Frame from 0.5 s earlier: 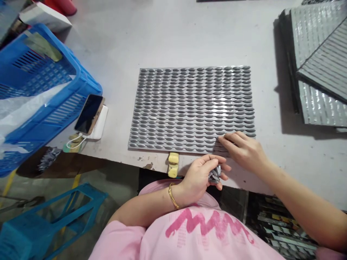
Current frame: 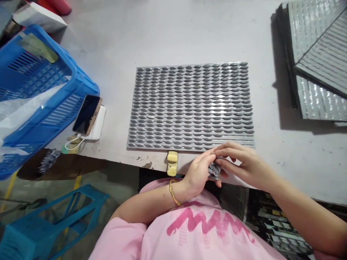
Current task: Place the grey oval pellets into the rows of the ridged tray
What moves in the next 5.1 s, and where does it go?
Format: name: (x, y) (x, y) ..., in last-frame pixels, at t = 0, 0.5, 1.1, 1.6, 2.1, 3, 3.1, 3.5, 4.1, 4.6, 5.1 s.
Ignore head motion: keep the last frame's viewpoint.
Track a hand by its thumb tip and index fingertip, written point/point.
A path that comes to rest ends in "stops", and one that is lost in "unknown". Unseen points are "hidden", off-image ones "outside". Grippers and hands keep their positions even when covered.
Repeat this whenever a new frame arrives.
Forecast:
handful of grey oval pellets: (214, 170) (219, 173) (217, 165) (218, 166) (220, 164) (228, 171) (228, 170) (221, 180) (216, 167) (216, 170) (215, 164)
grey oval pellet: hidden (228, 148) (227, 136) hidden hidden hidden hidden hidden hidden hidden hidden
left hand: (217, 156)/(225, 149) (225, 163)/(227, 154) (217, 151)/(228, 152) (220, 154)/(231, 154) (224, 152)/(234, 152) (233, 158)/(241, 163) (234, 160)/(238, 165) (234, 168)/(226, 172) (227, 155)/(221, 159) (231, 161)/(225, 166) (224, 152)/(218, 157)
right hand: (222, 160)/(213, 158) (232, 150)/(229, 149) (236, 143)/(227, 138) (228, 159)/(221, 155) (238, 154)/(236, 154) (243, 159)/(237, 154) (243, 159)/(236, 157) (226, 155)/(221, 147) (233, 162)/(225, 159) (228, 145)/(217, 142) (231, 160)/(224, 152)

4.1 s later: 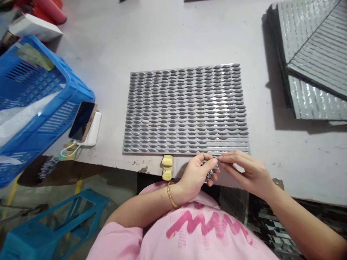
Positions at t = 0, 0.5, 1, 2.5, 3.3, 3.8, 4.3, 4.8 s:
handful of grey oval pellets: (210, 171) (209, 174) (208, 168) (209, 170) (207, 176) (206, 177) (204, 174) (206, 168)
left hand: (220, 158)/(215, 162) (223, 165)/(219, 169) (216, 156)/(211, 161) (220, 163)/(217, 161) (215, 171)/(211, 166) (217, 166)/(214, 166) (217, 164)/(216, 166) (224, 167)/(218, 166)
right hand: (227, 166)/(218, 162) (222, 148)/(211, 145) (224, 163)/(216, 156) (232, 158)/(228, 151) (222, 153)/(212, 149) (222, 155)/(213, 150) (223, 153)/(213, 150) (227, 170)/(222, 170)

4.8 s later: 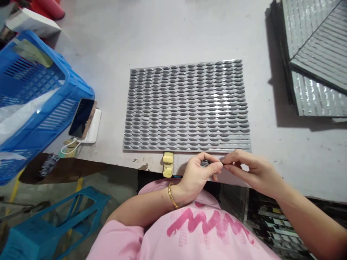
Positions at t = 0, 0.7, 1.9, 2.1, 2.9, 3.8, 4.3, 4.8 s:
handful of grey oval pellets: (206, 165) (211, 173) (207, 176) (208, 176) (209, 173) (212, 169) (219, 171) (217, 160)
left hand: (225, 163)/(218, 164) (224, 162)/(222, 166) (212, 170)/(211, 163) (213, 164)/(212, 162) (215, 167)/(217, 161) (208, 149)/(222, 155) (223, 154)/(231, 154) (236, 158)/(230, 159)
right hand: (228, 167)/(223, 167) (233, 149)/(226, 147) (222, 157)/(213, 152) (223, 156)/(213, 152) (235, 167)/(230, 166) (235, 158)/(225, 151) (232, 162)/(227, 161) (239, 167)/(229, 153)

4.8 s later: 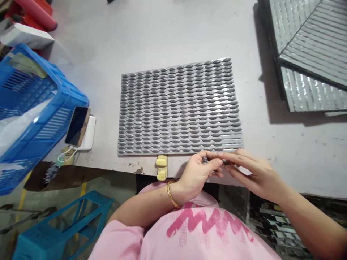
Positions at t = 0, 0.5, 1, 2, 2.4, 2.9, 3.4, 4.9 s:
handful of grey oval pellets: (208, 162) (215, 167) (217, 171) (217, 172) (211, 164) (216, 171) (213, 167) (216, 176)
grey oval pellet: hidden hidden hidden hidden hidden hidden (225, 160) (227, 145)
left hand: (226, 160)/(221, 161) (234, 161)/(226, 162) (222, 164)/(223, 158) (226, 164)/(229, 151) (225, 156)/(220, 158) (224, 160)/(222, 161) (228, 161)/(223, 161) (219, 165)/(221, 160)
right hand: (230, 169)/(218, 155) (235, 165)/(230, 160) (234, 139)/(226, 138) (226, 164)/(215, 161) (233, 161)/(229, 157) (232, 141)/(227, 141) (232, 142)/(228, 144) (236, 147)/(228, 146)

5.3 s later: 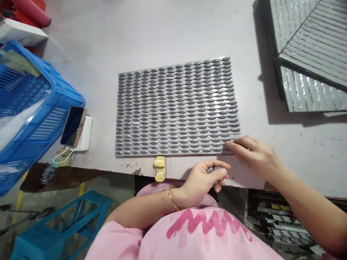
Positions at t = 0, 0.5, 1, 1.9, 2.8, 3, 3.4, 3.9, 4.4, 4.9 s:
handful of grey oval pellets: (214, 175) (212, 173) (211, 169) (215, 172) (220, 171) (221, 173) (215, 173) (213, 172) (213, 166) (218, 174)
grey oval pellet: hidden (223, 164) (227, 159) (227, 151) hidden hidden hidden hidden hidden hidden
left hand: (230, 171)/(229, 169) (223, 162)/(221, 163) (225, 164)/(221, 162) (218, 156)/(224, 159) (226, 167)/(226, 155) (232, 171)/(229, 161) (233, 167)/(224, 165) (232, 165)/(229, 161) (232, 162)/(226, 159) (230, 162)/(227, 161)
right hand: (234, 149)/(224, 147) (232, 167)/(224, 158) (236, 165)/(230, 162) (238, 158)/(225, 154) (237, 174)/(231, 172) (250, 153)/(246, 146) (244, 142)/(231, 138) (243, 140)/(231, 137) (228, 171)/(224, 159) (245, 150)/(238, 147)

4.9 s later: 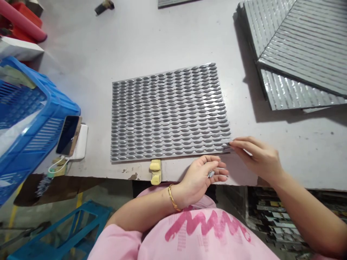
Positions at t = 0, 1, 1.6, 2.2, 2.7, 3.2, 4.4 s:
left hand: (221, 161)/(219, 161) (212, 149)/(228, 156) (230, 167)/(221, 169) (223, 159)/(221, 164) (221, 159)/(222, 165) (208, 147)/(224, 156) (226, 166)/(223, 168)
right hand: (236, 149)/(228, 147) (220, 169)/(211, 161) (226, 169)/(222, 168) (239, 157)/(232, 153) (237, 147)/(228, 146) (224, 172)/(212, 164) (237, 151)/(230, 150)

